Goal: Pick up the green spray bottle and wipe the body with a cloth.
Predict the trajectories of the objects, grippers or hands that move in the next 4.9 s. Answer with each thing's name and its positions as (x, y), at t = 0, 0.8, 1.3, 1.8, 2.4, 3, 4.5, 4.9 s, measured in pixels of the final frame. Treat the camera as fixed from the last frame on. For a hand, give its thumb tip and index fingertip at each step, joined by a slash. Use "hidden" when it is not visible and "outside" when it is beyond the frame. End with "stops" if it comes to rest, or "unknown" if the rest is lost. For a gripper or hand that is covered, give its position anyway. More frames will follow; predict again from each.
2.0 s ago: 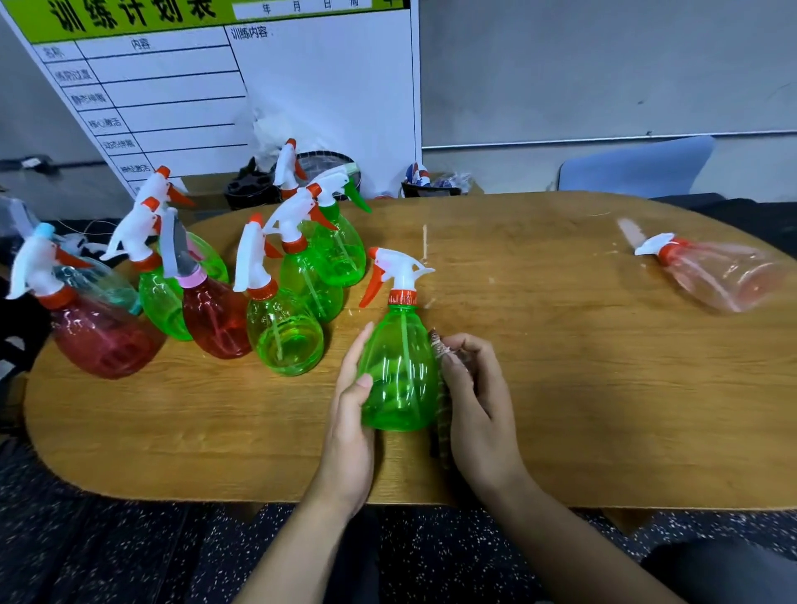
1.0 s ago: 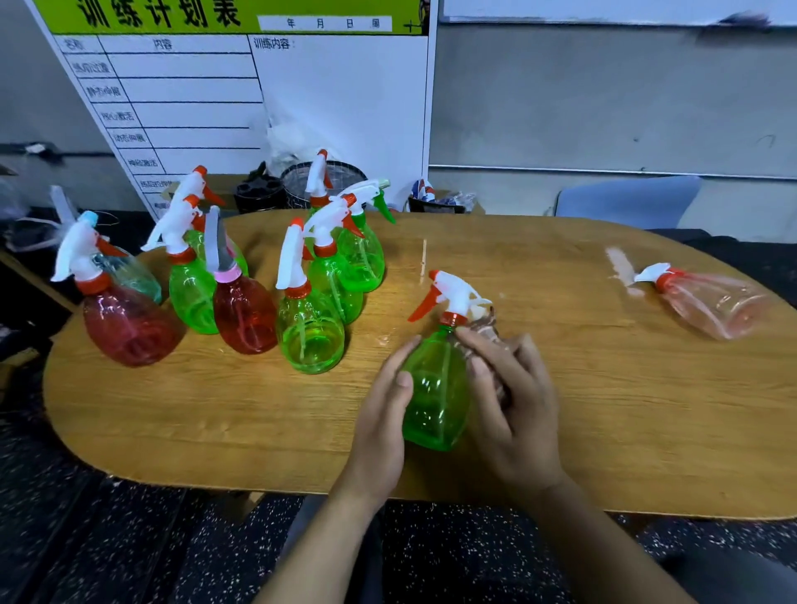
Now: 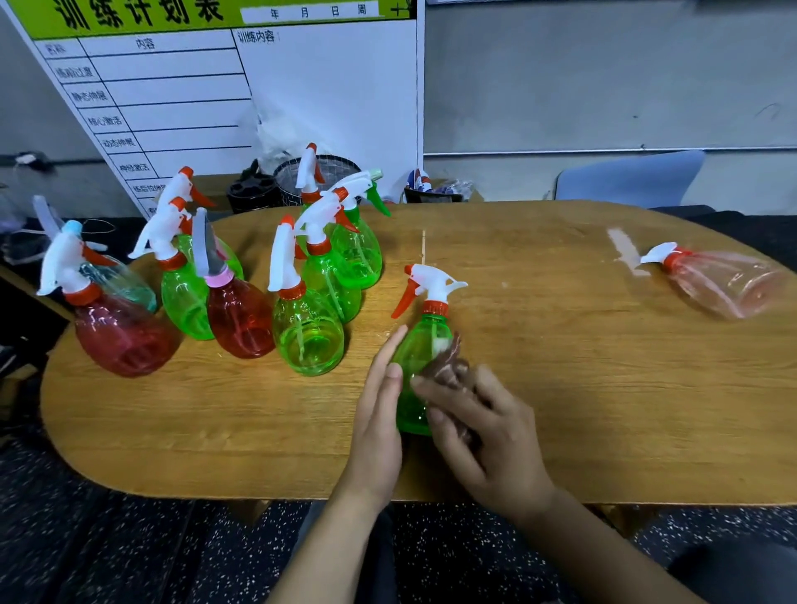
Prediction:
left hand: (402, 360)/(408, 327) (435, 371)/(412, 319) (418, 363)/(418, 324) (394, 351)/(400, 317) (398, 359)/(405, 320) (390, 355)/(402, 324) (417, 364)/(423, 327) (394, 354)/(400, 321)
right hand: (440, 402)/(422, 374) (494, 356)/(480, 351) (470, 328)/(455, 303) (434, 411)/(414, 383) (428, 432)/(407, 405) (425, 430)/(404, 401) (458, 341)/(443, 320) (427, 432)/(405, 405)

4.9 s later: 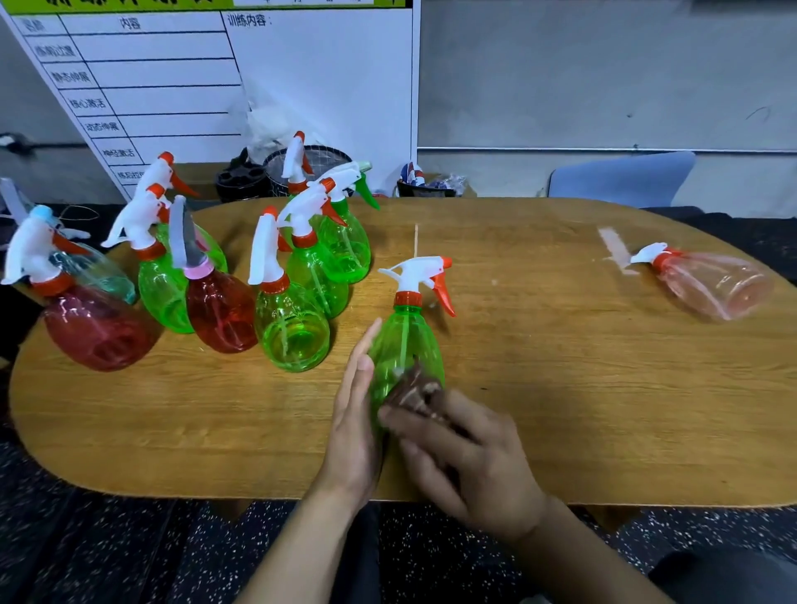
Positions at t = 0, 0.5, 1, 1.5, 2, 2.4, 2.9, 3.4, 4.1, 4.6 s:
left hand: (379, 351)/(386, 317) (382, 355)/(393, 322) (397, 361)/(409, 327) (364, 347)/(377, 318) (424, 376)/(388, 319) (386, 364)/(389, 320) (385, 352)/(392, 319) (399, 362)/(409, 327) (399, 363)/(415, 327) (382, 352)/(394, 320)
right hand: (410, 432)/(389, 404) (426, 390)/(411, 358) (448, 334)/(429, 312) (417, 419)/(395, 393) (464, 364)/(452, 353) (461, 350)/(448, 331) (420, 389)/(405, 361) (438, 327)/(421, 309) (451, 330)/(433, 311) (421, 423)/(401, 400)

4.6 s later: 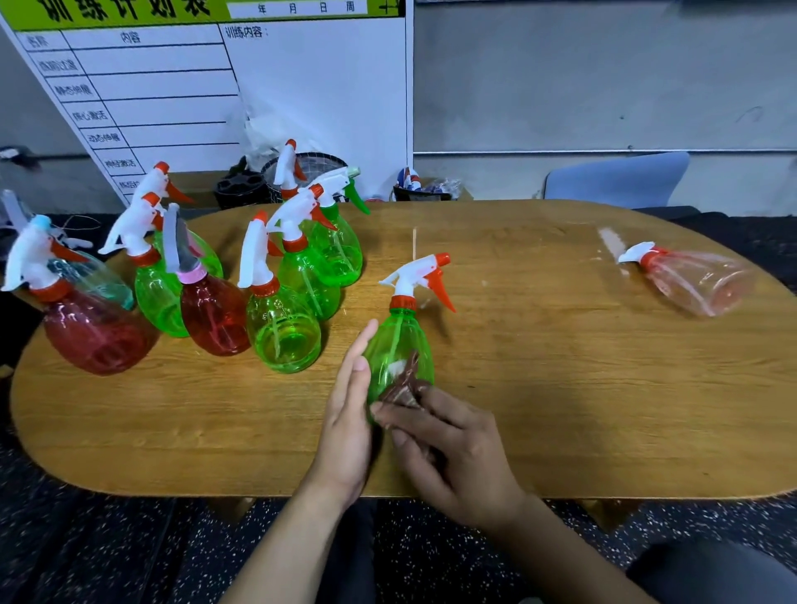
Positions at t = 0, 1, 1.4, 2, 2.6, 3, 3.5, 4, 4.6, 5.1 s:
left hand: (367, 352)/(380, 321) (398, 368)/(387, 328) (394, 363)/(386, 322) (374, 356)/(386, 327) (360, 355)/(373, 323) (385, 362)/(388, 332) (358, 352)/(375, 328) (397, 367)/(374, 323) (386, 363)/(390, 327) (362, 361)/(370, 323)
right hand: (403, 420)/(385, 398) (458, 353)/(448, 336) (443, 352)/(435, 329) (400, 416)/(384, 392) (382, 430)/(367, 407) (422, 352)/(409, 326) (432, 375)/(413, 352) (450, 345)/(437, 333) (437, 333)/(424, 312) (413, 385)/(398, 358)

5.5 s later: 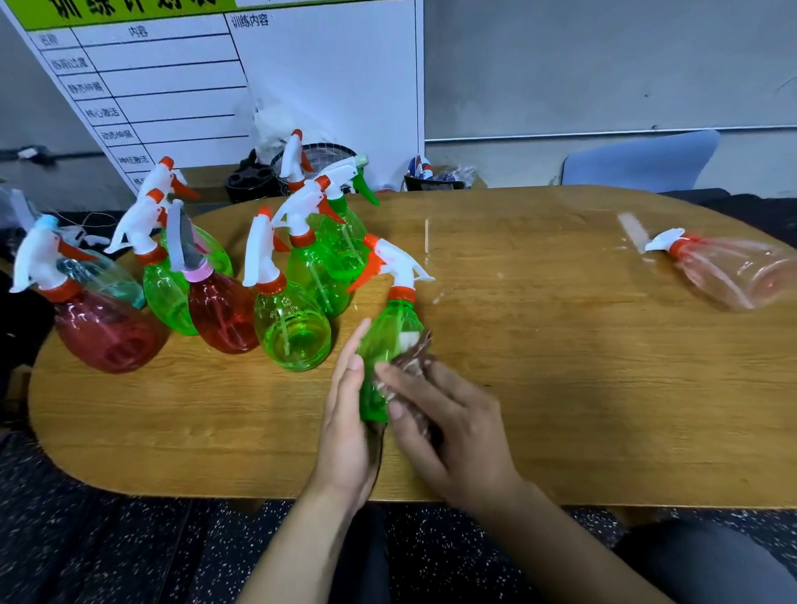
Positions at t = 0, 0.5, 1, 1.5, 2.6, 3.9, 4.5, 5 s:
left hand: (366, 357)/(378, 317) (390, 362)/(392, 324) (403, 362)/(371, 318) (394, 355)/(386, 327) (463, 408)/(417, 337) (484, 430)/(453, 345) (481, 426)/(445, 342) (481, 429)/(445, 344)
right hand: (400, 398)/(388, 362) (434, 337)/(420, 312) (448, 362)/(431, 336) (460, 345)/(446, 324) (477, 329)/(477, 302) (468, 325)/(468, 303) (500, 316)/(499, 294) (508, 276)/(503, 256)

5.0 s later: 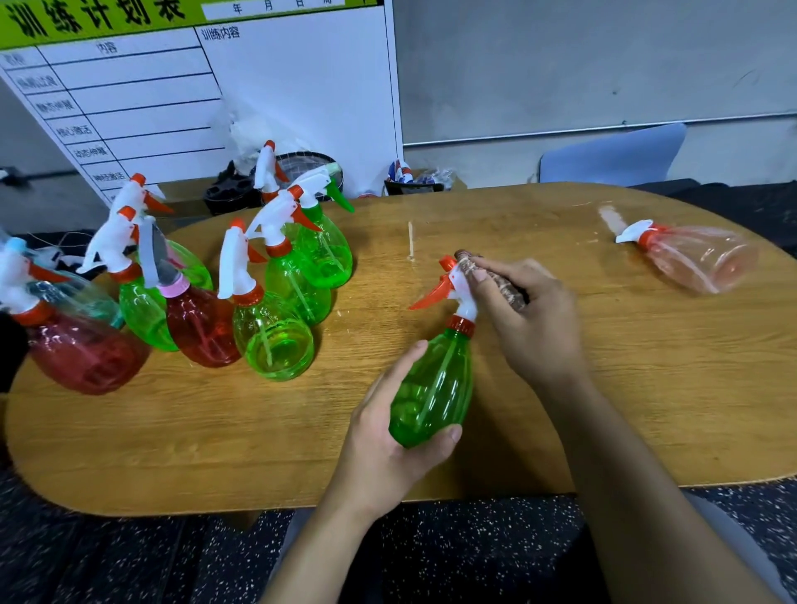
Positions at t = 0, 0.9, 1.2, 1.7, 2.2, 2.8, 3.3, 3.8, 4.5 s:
left hand: (462, 426)/(424, 345) (460, 425)/(421, 344) (465, 430)/(429, 346) (468, 432)/(429, 343) (385, 382)/(379, 332) (411, 373)/(391, 343) (427, 397)/(382, 348) (393, 379)/(380, 336) (446, 195)/(393, 99)
right hand: (480, 275)/(475, 256) (497, 296)/(485, 296) (498, 271)/(497, 250) (468, 296)/(467, 271) (452, 355)/(443, 336) (443, 356)/(440, 331) (442, 357)/(434, 335) (442, 355)/(437, 333) (549, 128)/(540, 79)

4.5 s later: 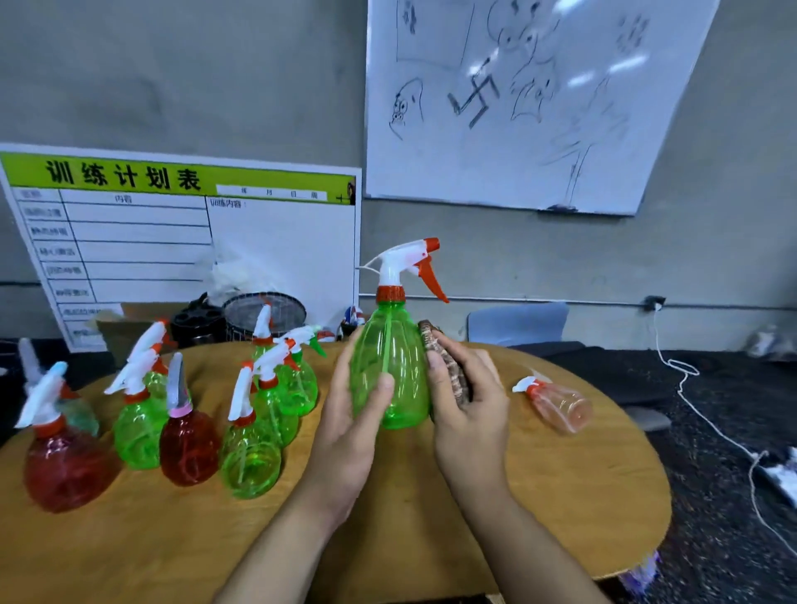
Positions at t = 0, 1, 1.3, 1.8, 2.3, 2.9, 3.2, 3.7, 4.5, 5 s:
left hand: (396, 379)/(374, 330) (430, 378)/(339, 242) (458, 386)/(365, 242) (467, 370)/(392, 247) (457, 381)/(378, 266) (428, 371)/(365, 281) (409, 376)/(346, 295) (389, 383)/(338, 313) (388, 347)/(328, 284) (407, 365)/(343, 277)
right hand: (436, 356)/(433, 334) (385, 175)/(372, 130) (414, 121)/(410, 74) (416, 196)/(399, 167) (465, 183)/(460, 159) (414, 233)/(406, 206) (430, 221)/(428, 198) (425, 307)/(420, 289) (398, 263)/(388, 246) (399, 272)/(386, 268)

